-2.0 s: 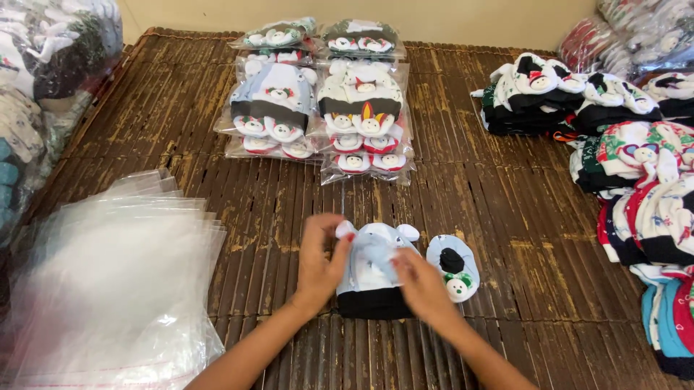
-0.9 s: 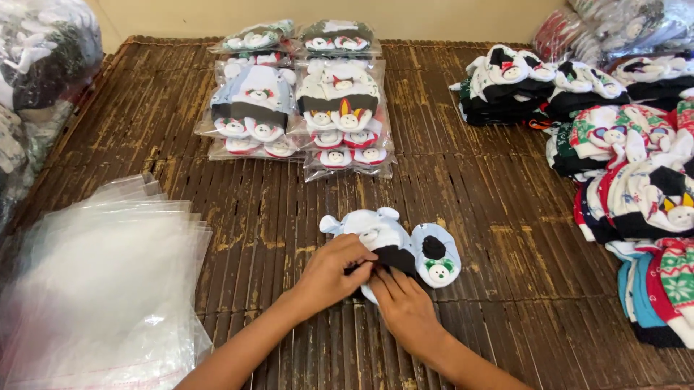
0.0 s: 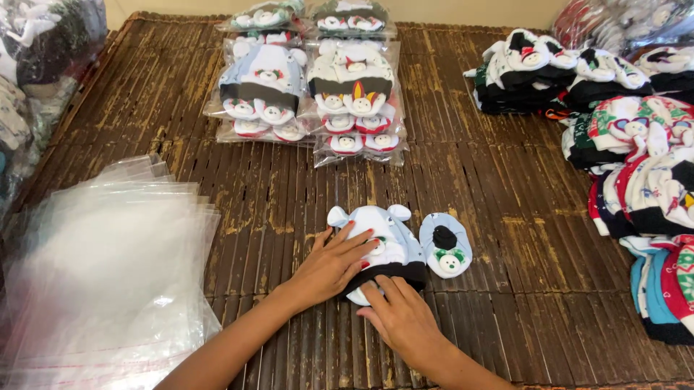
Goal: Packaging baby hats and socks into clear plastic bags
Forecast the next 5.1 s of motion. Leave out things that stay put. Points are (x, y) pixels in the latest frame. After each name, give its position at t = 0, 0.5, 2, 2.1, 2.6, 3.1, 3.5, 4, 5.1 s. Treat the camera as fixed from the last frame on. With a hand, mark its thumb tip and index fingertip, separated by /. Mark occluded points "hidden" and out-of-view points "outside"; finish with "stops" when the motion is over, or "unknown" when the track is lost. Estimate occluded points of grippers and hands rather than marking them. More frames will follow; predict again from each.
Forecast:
light blue bear-face baby sock: (361, 296) (360, 300) (362, 307) (362, 308) stops
light blue bear-face baby sock: (446, 245) (446, 245) (446, 245) (446, 245) (446, 245) (440, 239) (409, 272) hidden (400, 287)
left hand: (361, 265)/(375, 245) (361, 272)/(381, 255) (359, 277)/(381, 263) (359, 277)/(381, 263) (359, 283)/(381, 266) (393, 293)/(394, 275) (385, 267)/(394, 265) (400, 278)/(406, 272) (374, 279)/(397, 265)
right hand: (360, 311)/(366, 289) (369, 318)/(362, 300) (362, 323)/(367, 297) (363, 324)/(368, 300) (387, 305)/(386, 285) (440, 268)/(433, 238) (426, 292)/(425, 270) (402, 307)/(399, 287) (409, 304)/(404, 282)

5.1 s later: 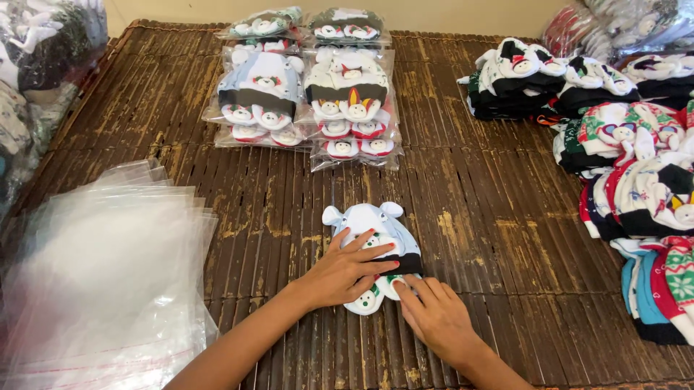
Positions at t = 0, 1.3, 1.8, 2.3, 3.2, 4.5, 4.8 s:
light blue baby hat with ears: (372, 243) (369, 242) (371, 243) (370, 245) (365, 244) (365, 244) (389, 269)
light blue bear-face baby sock: (363, 300) (363, 300) (363, 300) (363, 300) (363, 300) (363, 300) (373, 329)
light blue bear-face baby sock: (395, 286) (395, 289) (397, 291) (396, 289) (396, 289) (396, 289) (421, 315)
clear plastic bag: hidden hidden hidden (130, 289) (273, 219) (329, 201) (320, 210)
left hand: (369, 279)/(392, 266) (344, 284)/(352, 272) (336, 299)/(355, 273) (143, 306)/(140, 287) (342, 244)/(331, 233) (349, 244)/(350, 238) (337, 239)/(345, 233)
right hand: (405, 304)/(399, 282) (404, 279)/(396, 273) (402, 280)/(396, 276) (413, 281)/(400, 273) (360, 255)/(354, 260) (364, 250)/(378, 238) (397, 274)/(402, 247)

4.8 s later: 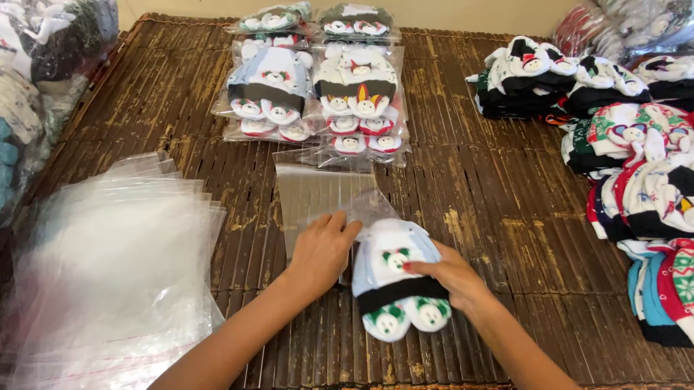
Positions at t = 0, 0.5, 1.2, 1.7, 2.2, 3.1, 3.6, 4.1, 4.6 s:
light blue baby hat with ears: (396, 265) (384, 290) (380, 284) (381, 280) (381, 281) (373, 275) (372, 276) (369, 256) (373, 252)
light blue bear-face baby sock: (386, 322) (393, 353) (389, 339) (391, 336) (398, 332) (398, 332) (401, 330) (397, 318) (386, 320)
light blue bear-face baby sock: (427, 312) (430, 333) (431, 314) (432, 303) (421, 315) (423, 299) (421, 295) (414, 282) (411, 290)
clear plastic bag: (327, 206) (346, 209) (324, 203) (319, 201) (316, 203) (336, 211) (333, 214) (343, 223) (360, 232)
left hand: (344, 235)/(352, 229) (360, 264)/(372, 250) (365, 246)/(378, 228) (376, 243)/(382, 229) (363, 248)/(372, 224) (387, 271)/(395, 241) (386, 271)/(391, 239) (400, 290)/(410, 257) (384, 293)/(401, 261)
right hand: (403, 271)/(408, 244) (412, 292)/(400, 263) (363, 282)/(369, 262) (356, 281)/(364, 249) (401, 264)/(418, 248) (412, 255)/(426, 245) (411, 279)/(410, 263) (413, 269)/(407, 252) (417, 307)/(434, 279)

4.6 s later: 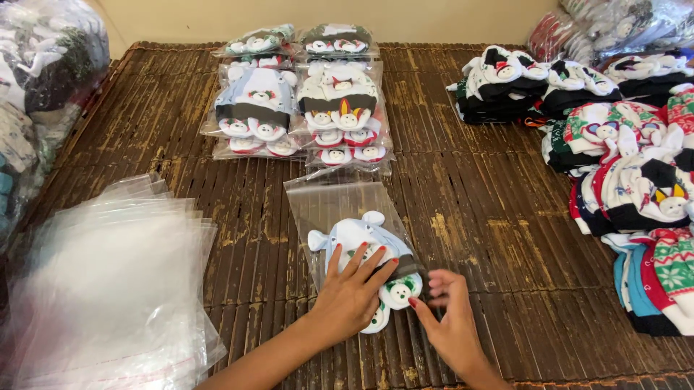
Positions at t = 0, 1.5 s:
light blue baby hat with ears: (361, 255) (353, 231)
light blue bear-face baby sock: (401, 289) (395, 262)
right hand: (409, 306)/(424, 278) (362, 339)/(359, 316)

